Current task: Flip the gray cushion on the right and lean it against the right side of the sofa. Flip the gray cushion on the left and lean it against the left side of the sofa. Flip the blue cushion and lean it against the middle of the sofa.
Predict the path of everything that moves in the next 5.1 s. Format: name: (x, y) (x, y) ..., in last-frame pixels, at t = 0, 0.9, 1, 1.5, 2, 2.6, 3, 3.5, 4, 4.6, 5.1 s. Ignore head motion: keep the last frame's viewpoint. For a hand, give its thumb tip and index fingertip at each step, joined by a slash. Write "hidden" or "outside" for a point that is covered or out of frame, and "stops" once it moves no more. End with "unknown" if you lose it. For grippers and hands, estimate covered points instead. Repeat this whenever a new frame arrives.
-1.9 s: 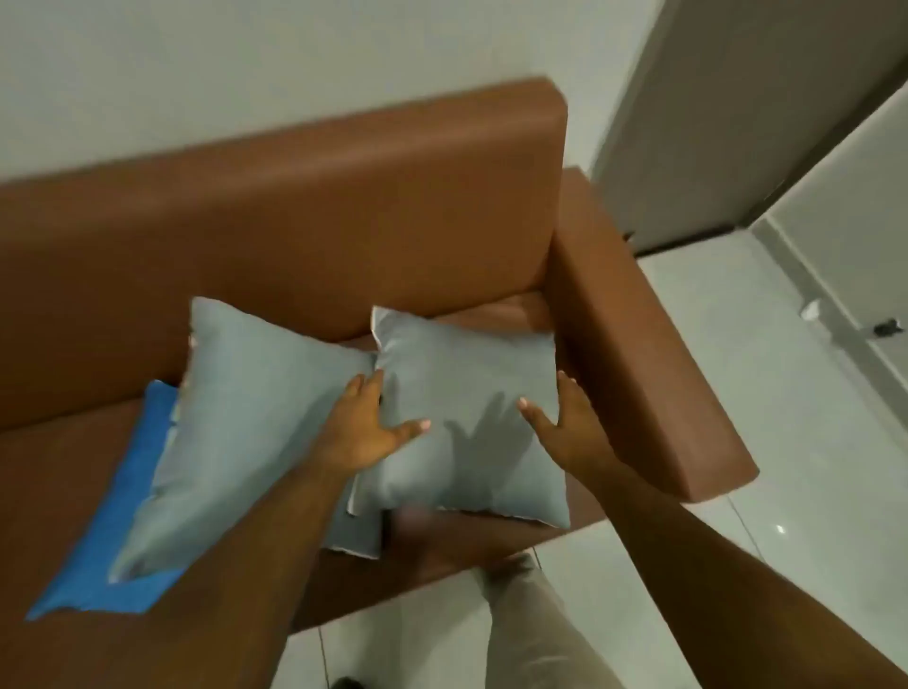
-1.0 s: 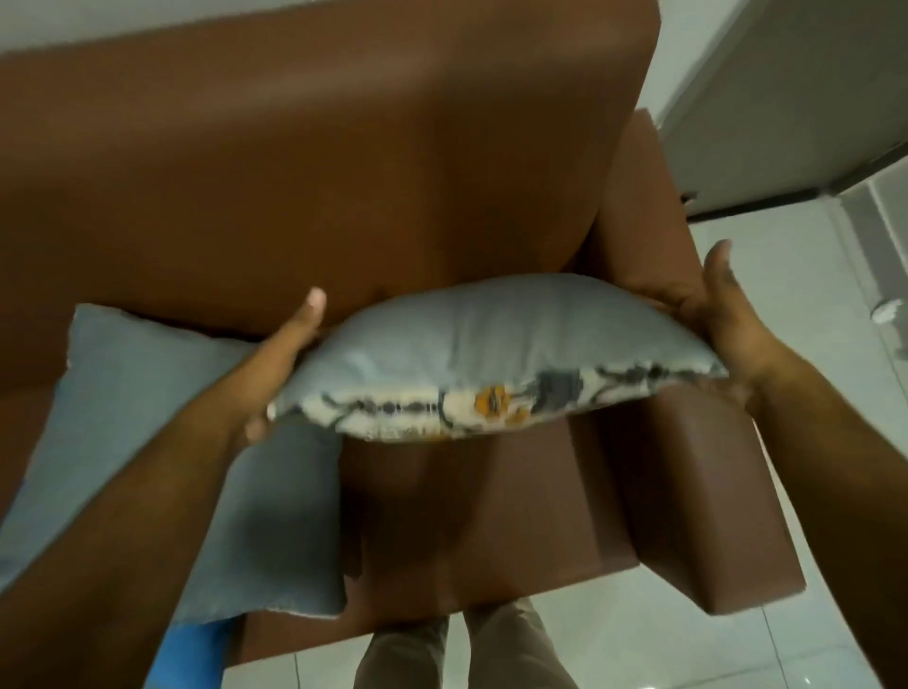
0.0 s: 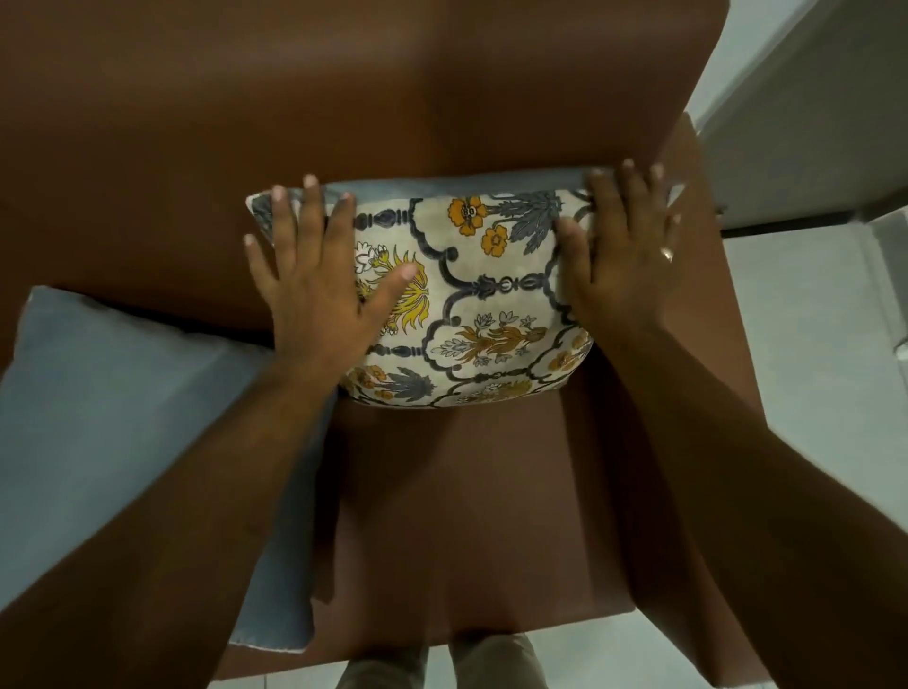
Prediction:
cream floral cushion with gray back: (468, 291) (528, 290) stops
cream floral cushion with gray back: (135, 448) (135, 448) (153, 485) outside outside outside outside outside stops
blue cushion with patterned front: (60, 577) (60, 577) (60, 577) (60, 577) (60, 577) (60, 577) (60, 577) (127, 526) (116, 458) (164, 333) (188, 337)
left hand: (413, 258)/(345, 190) (74, 460)/outside (39, 486)/outside outside outside outside outside outside outside outside outside
right hand: (569, 210)/(595, 169) (252, 484)/(305, 446) (196, 502)/(288, 463) outside outside outside outside (134, 558)/(224, 545) (63, 461)/(135, 436) (135, 214)/(180, 227) (27, 298)/(69, 231)

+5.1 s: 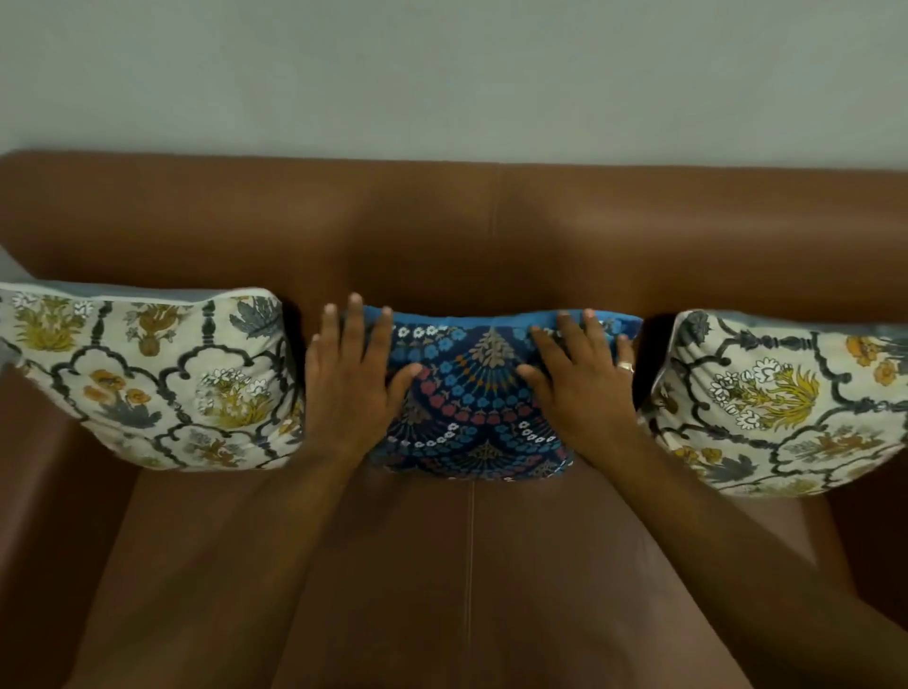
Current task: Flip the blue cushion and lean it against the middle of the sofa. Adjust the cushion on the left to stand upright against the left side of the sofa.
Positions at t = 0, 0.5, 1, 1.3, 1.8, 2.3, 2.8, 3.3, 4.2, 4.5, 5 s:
cream floral cushion with gray back: (163, 378) (172, 381) (177, 368) (216, 368) (95, 318) (140, 321) (116, 330) (136, 346) (119, 351) (131, 366) (112, 344)
blue cushion with patterned front: (475, 395) (533, 393) stops
left hand: (417, 359)/(376, 305) (135, 359)/(75, 291) (48, 351)/(46, 326) (60, 361)/outside outside outside/(20, 311) (24, 349)/(14, 321) (63, 389)/(10, 323) outside (46, 392)/(11, 346) (14, 370)/outside
right hand: (527, 360)/(547, 316) (210, 374)/(289, 336) (161, 357)/(239, 358) (184, 350)/(277, 341) (22, 281)/(108, 274) (141, 310)/(210, 325) (59, 299)/(117, 266) (98, 316)/(136, 272) (115, 292)/(173, 295) (75, 330)/(161, 294) (69, 304)/(154, 278)

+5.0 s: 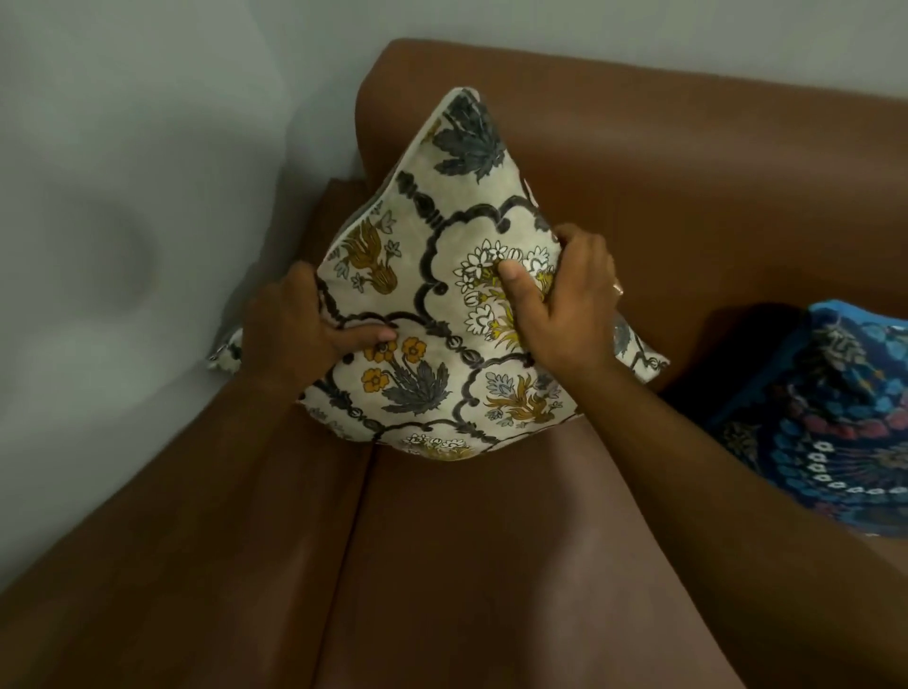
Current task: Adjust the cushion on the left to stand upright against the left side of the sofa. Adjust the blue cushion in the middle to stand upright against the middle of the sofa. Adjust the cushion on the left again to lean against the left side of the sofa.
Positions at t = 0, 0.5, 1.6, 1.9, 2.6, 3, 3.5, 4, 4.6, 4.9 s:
cream floral cushion with gray back: (440, 305) (447, 319) (630, 356) (630, 356) (630, 356) (630, 356) (630, 356) (533, 352) (433, 305) (443, 309)
blue cushion with patterned front: (830, 419) (830, 419) (886, 421) outside (894, 391) (882, 400) (837, 429) stops
left hand: (399, 328)/(317, 296) (373, 333)/(292, 329) outside/(882, 349) outside/(845, 326) outside/(849, 362) outside outside/(822, 277) (522, 380)/(437, 303) (389, 338)/(319, 293) (418, 307)/(334, 245)
right hand: (514, 252)/(556, 230) (568, 305)/(573, 290) outside outside outside outside outside (612, 381)/(644, 345) (524, 277)/(555, 290) (511, 262)/(551, 225)

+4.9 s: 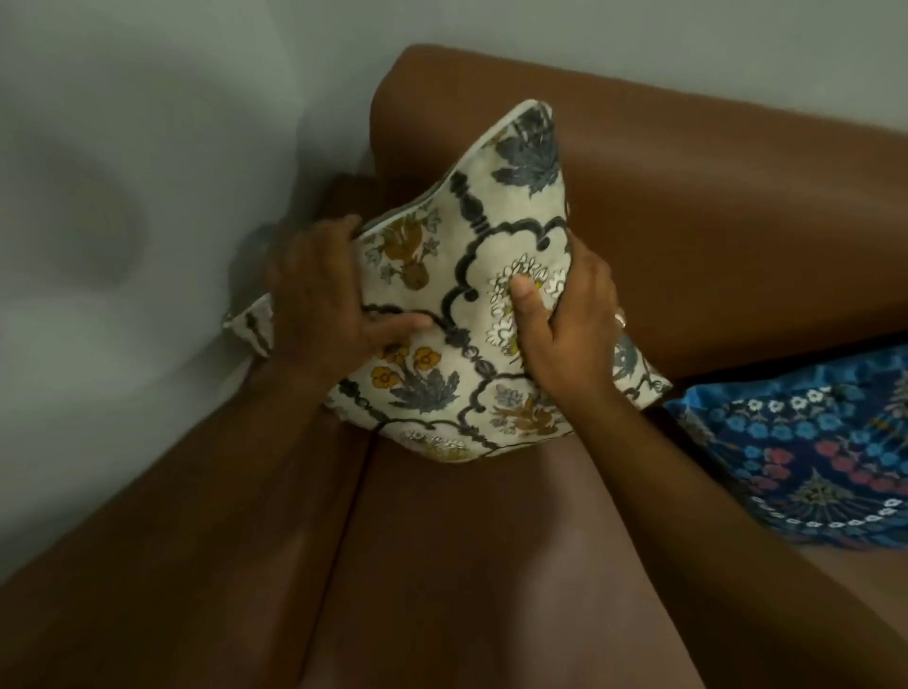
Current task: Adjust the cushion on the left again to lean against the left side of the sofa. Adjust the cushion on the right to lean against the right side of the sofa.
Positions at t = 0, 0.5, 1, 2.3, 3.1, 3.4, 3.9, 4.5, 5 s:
cream floral cushion with gray back: (454, 313) (435, 321) (436, 338) (454, 368) hidden hidden hidden hidden hidden
left hand: (429, 309)/(347, 242) (371, 310)/(308, 307) (410, 324)/(335, 311) (729, 409)/(613, 290) outside outside outside outside outside
right hand: (524, 271)/(562, 235) (544, 289)/(558, 294) (521, 302)/(561, 272) (826, 301)/(820, 244) outside outside outside outside outside

